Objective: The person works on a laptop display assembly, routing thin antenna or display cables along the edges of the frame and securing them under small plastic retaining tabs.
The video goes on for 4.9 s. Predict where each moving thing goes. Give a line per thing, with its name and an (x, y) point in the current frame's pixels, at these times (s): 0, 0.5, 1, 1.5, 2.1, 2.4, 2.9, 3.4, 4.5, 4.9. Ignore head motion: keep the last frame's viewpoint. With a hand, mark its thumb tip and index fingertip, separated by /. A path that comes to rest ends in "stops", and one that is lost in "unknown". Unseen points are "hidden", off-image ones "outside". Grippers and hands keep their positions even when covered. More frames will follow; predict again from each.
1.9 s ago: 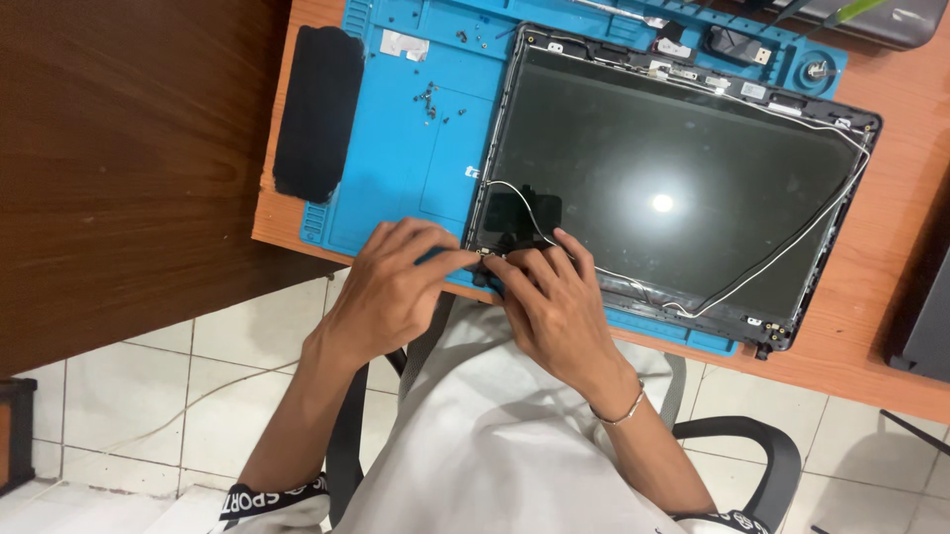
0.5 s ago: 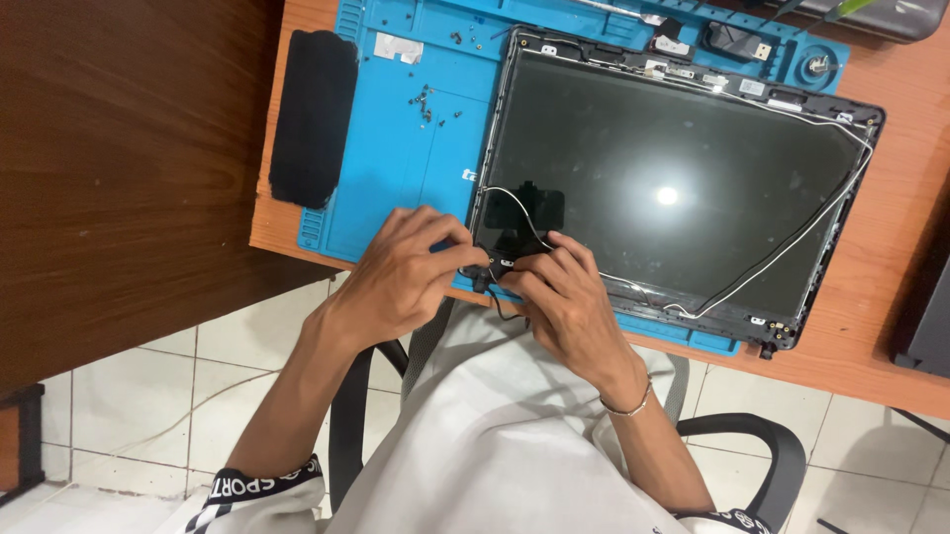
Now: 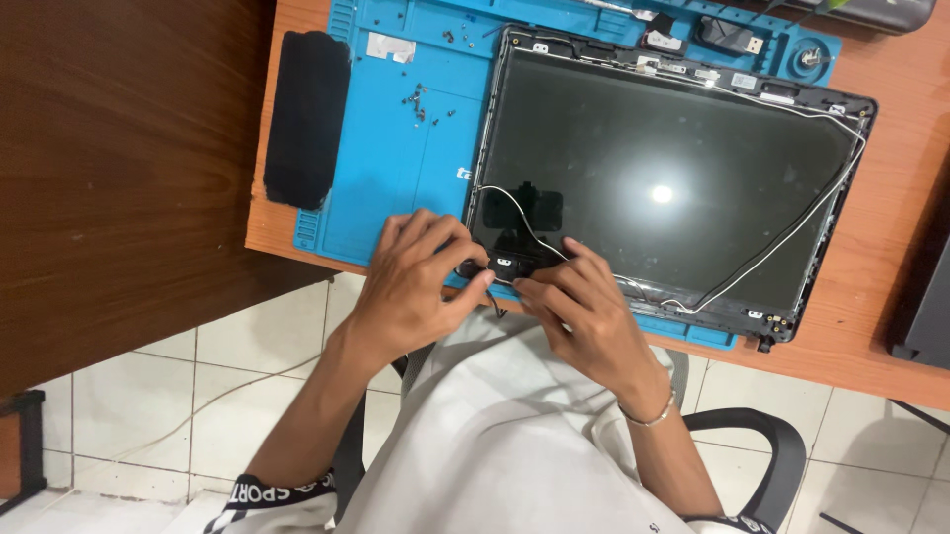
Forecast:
laptop display assembly: (667, 181) (667, 181) (667, 181) (667, 181) (662, 179) (661, 176) (667, 170) (652, 174) (632, 165) (632, 165)
thin white antenna cable: (782, 245) (782, 245) (782, 245) (782, 245) (782, 245) (782, 245) (782, 245) (782, 245) (831, 176) (833, 178)
left hand: (487, 279)/(477, 266) (480, 273)/(471, 261) (479, 272)/(468, 257) (478, 276)/(471, 255) (456, 220)/(451, 187) (464, 200)/(461, 165) (474, 188)/(472, 153) (475, 173)/(476, 149) (653, 99)/(669, 51) (648, 103)/(658, 61)
right hand: (529, 302)/(519, 286) (552, 297)/(546, 283) (531, 286)/(534, 279) (529, 277)/(540, 274) (760, 255)/(828, 221) (760, 254)/(827, 214) (775, 251)/(833, 218) (799, 225)/(848, 200) (825, 118)/(840, 103) (820, 113)/(840, 99)

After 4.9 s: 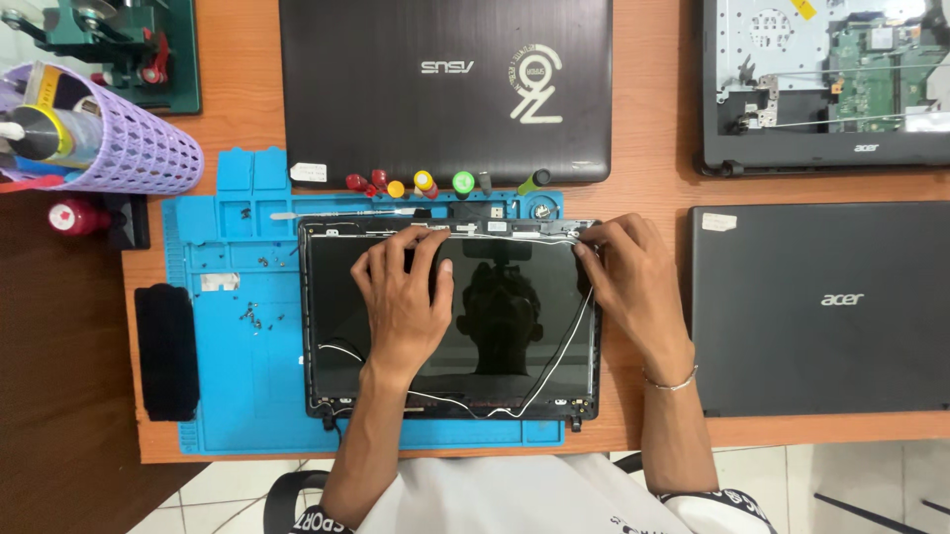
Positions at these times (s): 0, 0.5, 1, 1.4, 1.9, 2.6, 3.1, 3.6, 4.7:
thin white antenna cable: (576, 323) (576, 329) (571, 335) (566, 336) (548, 356) (533, 349) (543, 343) (551, 342) (553, 344)
left hand: (449, 266)/(445, 235) (450, 267)/(426, 228) (447, 267)/(441, 236) (420, 262)/(409, 232) (421, 269)/(414, 239) (424, 274)/(418, 239) (428, 277)/(429, 239) (419, 271)/(412, 241) (432, 279)/(432, 239)
right hand: (579, 247)/(588, 235) (575, 239)/(581, 231) (552, 246)/(555, 240) (552, 239)/(556, 233) (478, 247)/(487, 241) (481, 231)/(486, 225) (486, 249)/(483, 239) (489, 264)/(487, 258) (490, 238)/(493, 230)

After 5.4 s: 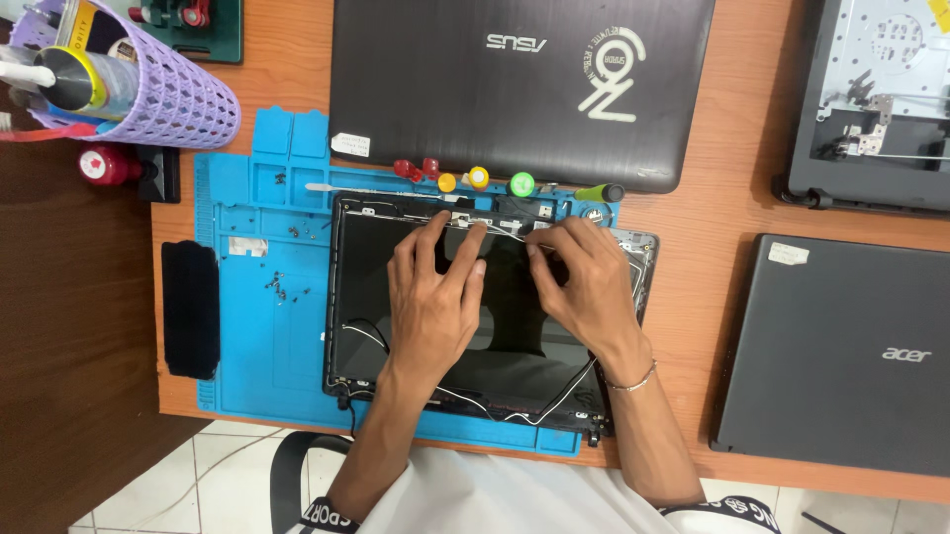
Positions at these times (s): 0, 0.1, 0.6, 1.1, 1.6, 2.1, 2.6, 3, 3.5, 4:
thin white antenna cable: (591, 365) (592, 365) (591, 363) (593, 357) (606, 342) (612, 340) (616, 344) (615, 346) stops
left hand: (480, 267)/(481, 228) (481, 267)/(482, 228) (490, 269)/(490, 230) (489, 271)/(490, 231) (500, 276)/(501, 232) (515, 274)/(513, 231) (496, 268)/(489, 226) (507, 277)/(519, 235) (524, 272)/(528, 235) (529, 277)/(531, 238)
right hand: (531, 247)/(534, 241) (534, 249)/(534, 243) (534, 242)/(540, 237) (544, 244)/(548, 238) (576, 252)/(576, 236) (578, 251)/(574, 234) (579, 253)/(575, 236) (577, 259)/(569, 240) (574, 265)/(568, 248) (572, 249)/(572, 235)

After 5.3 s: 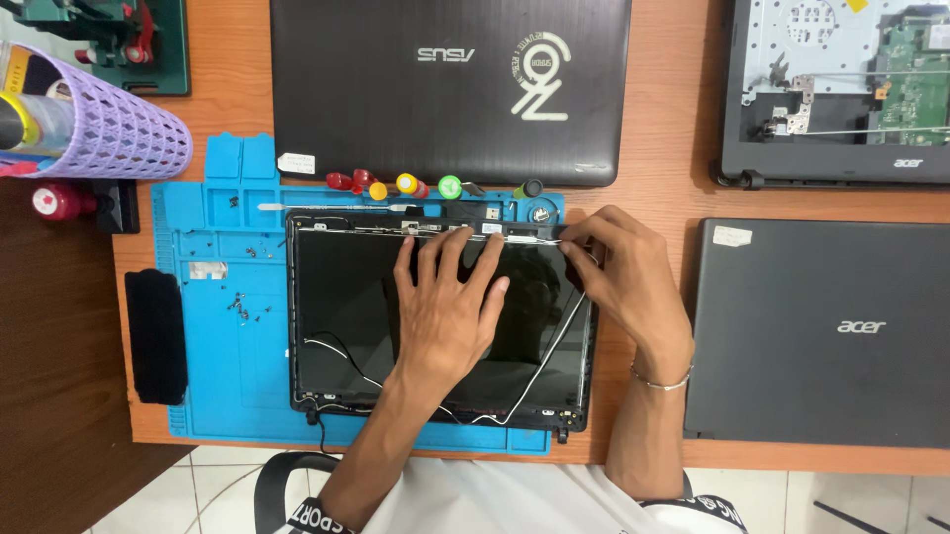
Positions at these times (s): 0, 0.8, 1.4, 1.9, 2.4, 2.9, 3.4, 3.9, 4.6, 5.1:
left hand: (505, 285)/(499, 241) (513, 281)/(508, 241) (525, 294)/(530, 248) (526, 293)/(528, 245) (526, 291)/(529, 245) (526, 291)/(529, 245) (524, 292)/(527, 244) (523, 293)/(524, 245) (525, 291)/(530, 245) (525, 283)/(528, 244)
right hand: (566, 248)/(566, 233) (569, 261)/(568, 244) (571, 259)/(570, 243) (583, 249)/(588, 241) (576, 261)/(587, 254) (579, 246)/(593, 245) (581, 239)/(595, 236) (560, 253)/(560, 232) stops

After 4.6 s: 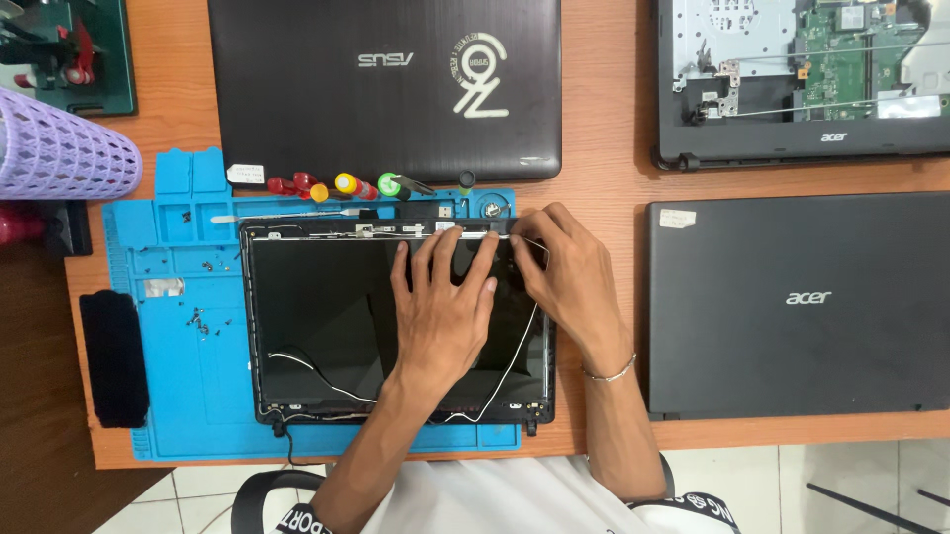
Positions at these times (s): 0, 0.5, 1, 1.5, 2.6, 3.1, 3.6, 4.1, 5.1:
right hand: (515, 239)/(520, 232) (516, 234)/(519, 227) (535, 249)/(537, 225) (551, 245)/(552, 227) (552, 241)/(531, 235) (523, 230)/(533, 229) (523, 230)/(535, 230) (522, 234)/(535, 234) (511, 234)/(524, 226)

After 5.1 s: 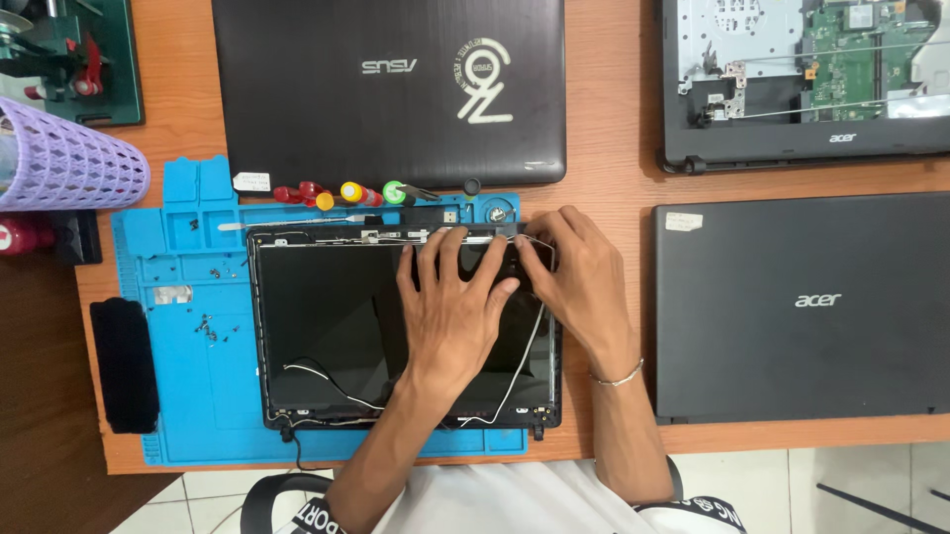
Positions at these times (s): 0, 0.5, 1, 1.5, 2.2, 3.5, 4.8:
left hand: (511, 283)/(501, 241) (506, 283)/(500, 241) (524, 288)/(507, 238) (527, 286)/(515, 236) (528, 286)/(514, 236) (529, 288)/(518, 238) (519, 279)/(527, 235)
right hand: (521, 239)/(535, 231) (522, 233)/(534, 231) (551, 248)/(561, 238) (556, 244)/(566, 242) (551, 229)/(559, 224) (553, 220)/(560, 220) (556, 251)/(560, 237)

